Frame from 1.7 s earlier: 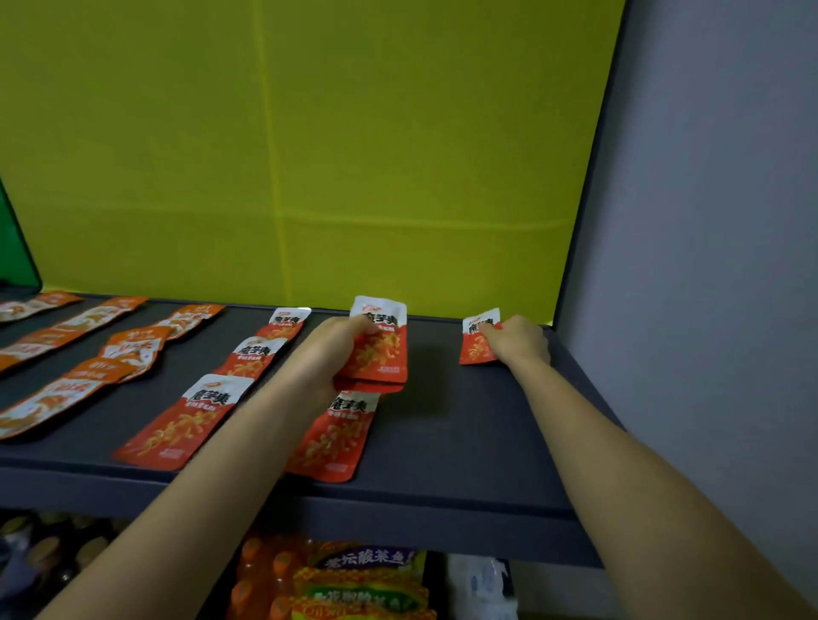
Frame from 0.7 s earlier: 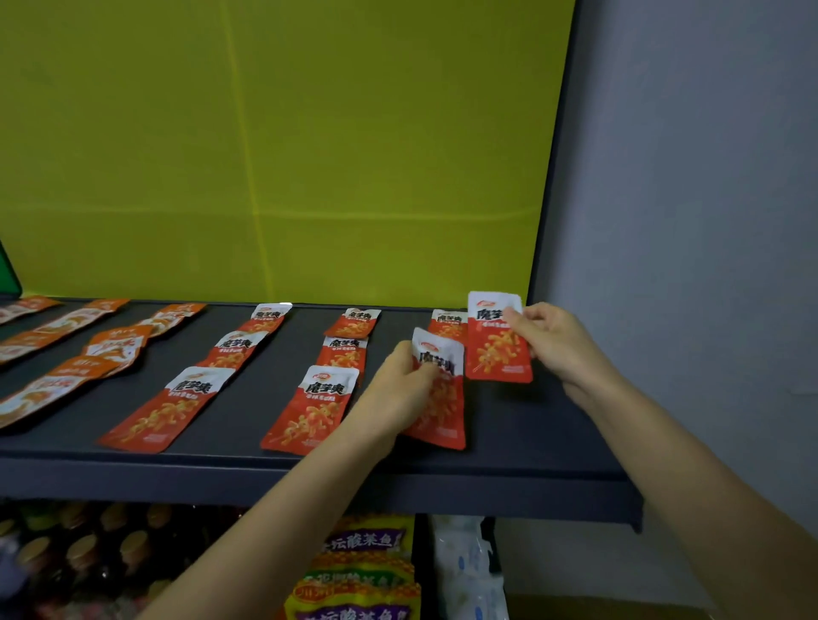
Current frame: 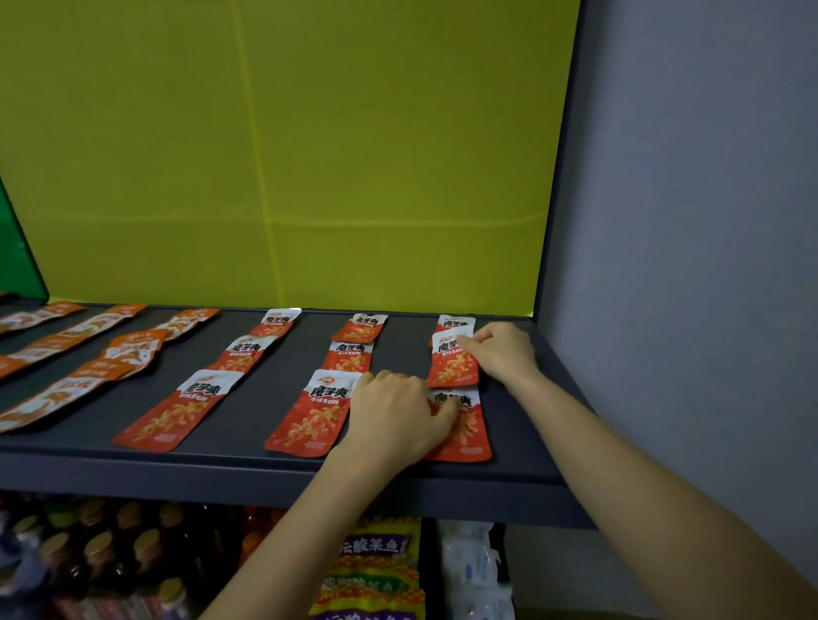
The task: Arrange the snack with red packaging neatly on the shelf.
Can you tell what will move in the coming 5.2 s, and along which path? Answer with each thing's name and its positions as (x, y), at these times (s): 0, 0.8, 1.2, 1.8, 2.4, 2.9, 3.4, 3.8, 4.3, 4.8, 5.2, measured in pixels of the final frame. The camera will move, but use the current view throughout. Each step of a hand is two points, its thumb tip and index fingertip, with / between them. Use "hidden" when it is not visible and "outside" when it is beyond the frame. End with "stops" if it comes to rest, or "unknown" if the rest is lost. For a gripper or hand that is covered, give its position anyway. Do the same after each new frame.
left hand: (459, 385)/(417, 404) (439, 342)/(418, 332) (439, 346)/(429, 343) (433, 372)/(431, 380) (444, 388)/(439, 373) (317, 343)/(327, 331) (329, 339)/(335, 342) (329, 342)/(337, 347) (313, 348)/(315, 362) (308, 371)/(322, 353) (303, 377)/(319, 375)
right hand: (458, 333)/(465, 345) (464, 343)/(474, 329) (462, 345)/(470, 325) (476, 386)/(487, 349) (471, 393)/(469, 352) (372, 333)/(374, 320) (360, 339)/(373, 340) (364, 343)/(370, 340) (363, 348)/(366, 344) (338, 377)/(348, 349) (333, 380)/(347, 351)

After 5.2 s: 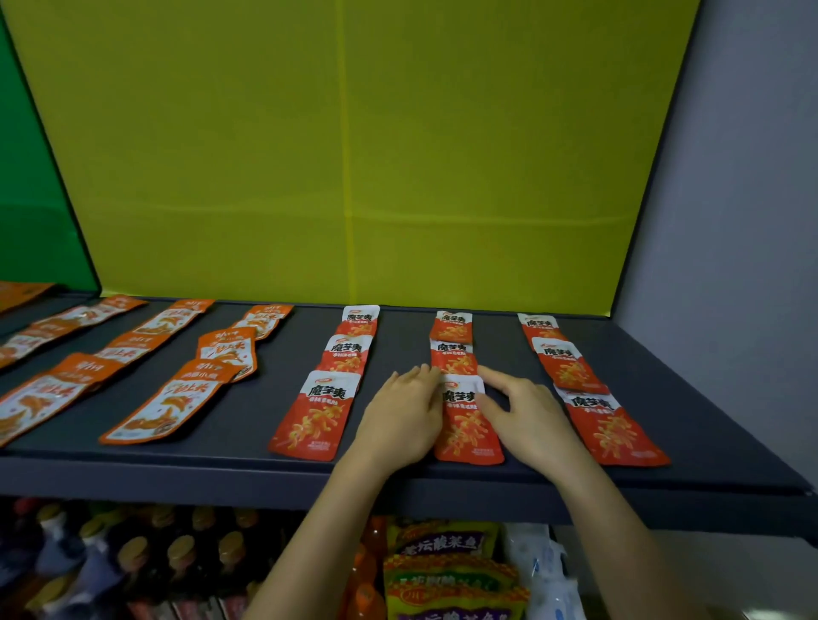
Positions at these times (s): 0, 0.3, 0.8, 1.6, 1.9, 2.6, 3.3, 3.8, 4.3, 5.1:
left hand: (438, 381)/(441, 377) (365, 346)/(379, 340) (325, 344)/(321, 344) (298, 319)/(305, 315) (178, 306)/(183, 308) (205, 339)/(216, 343) (181, 338)/(185, 352) (167, 376)/(180, 349) (98, 341)/(122, 320) (29, 372)/(65, 349)
right hand: (471, 384)/(471, 353) (440, 361)/(435, 333) (356, 344)/(371, 338) (355, 320)/(365, 309) (270, 311)/(283, 309) (222, 348)/(245, 324) (223, 345)/(254, 330) (193, 377)/(237, 337) (157, 340)/(191, 307) (60, 373)/(115, 333)

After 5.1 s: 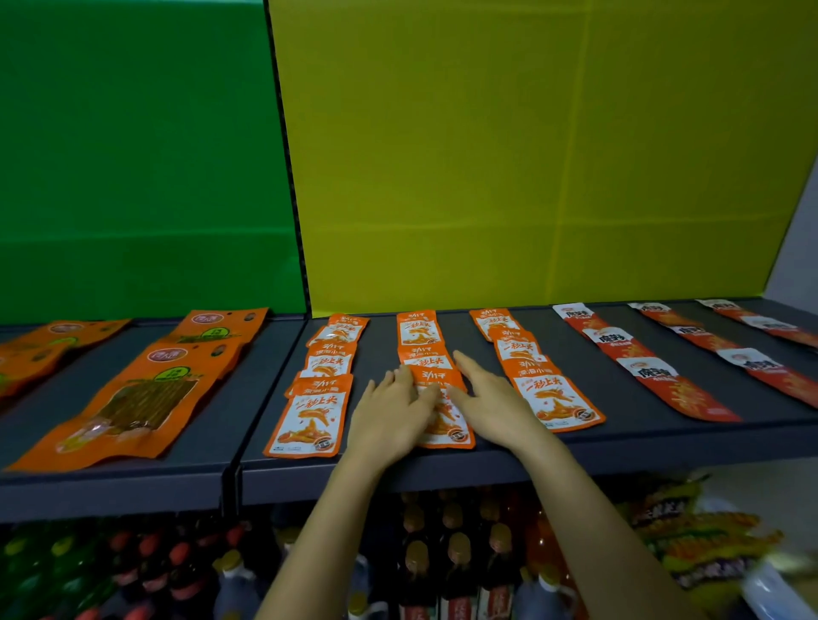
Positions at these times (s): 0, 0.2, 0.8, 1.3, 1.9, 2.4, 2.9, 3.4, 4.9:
left hand: (435, 379)/(414, 360) (420, 381)/(408, 386) (425, 385)/(413, 388) (411, 378)/(402, 368) (305, 352)/(302, 354) (312, 347)/(313, 340) (288, 381)/(293, 366) (295, 387)/(296, 356) (114, 378)/(133, 361)
right hand: (445, 379)/(453, 341) (447, 377)/(467, 339) (453, 382)/(466, 339) (441, 363)/(453, 325) (335, 356)/(357, 347) (337, 353)/(355, 335) (339, 377)/(359, 345) (329, 380)/(344, 348) (188, 376)/(218, 352)

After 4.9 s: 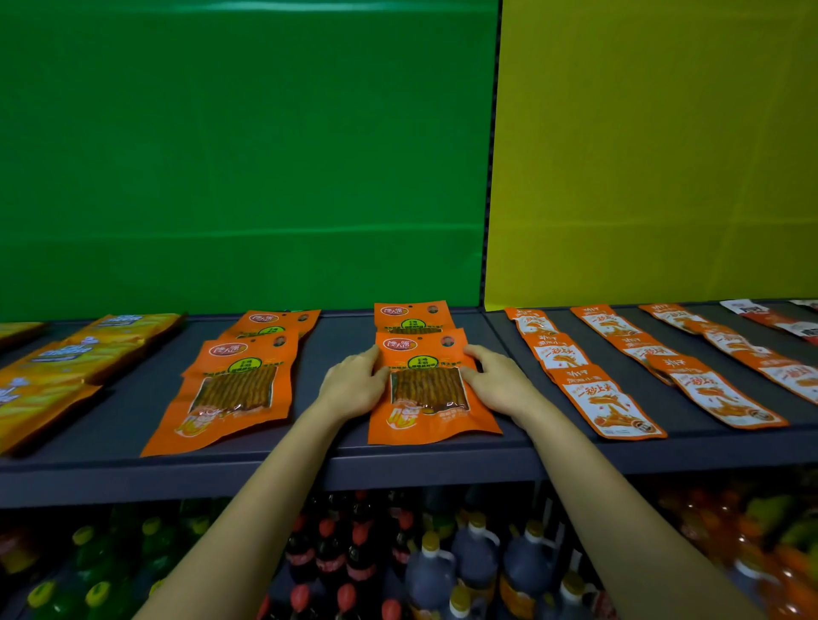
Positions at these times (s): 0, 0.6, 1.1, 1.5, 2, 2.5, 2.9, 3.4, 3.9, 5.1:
left hand: (388, 361)/(383, 347) (325, 328)/(330, 322) (195, 356)/(190, 358) (193, 363)/(198, 353) (200, 370)/(207, 353) (163, 357)/(175, 344) outside outside outside outside
right hand: (456, 360)/(461, 340) (434, 336)/(433, 311) (276, 352)/(296, 330) (255, 368)/(270, 352) (268, 367)/(291, 351) (257, 355)/(281, 334) (112, 349)/(133, 332) (38, 381)/(76, 358) (28, 380)/(61, 358) outside

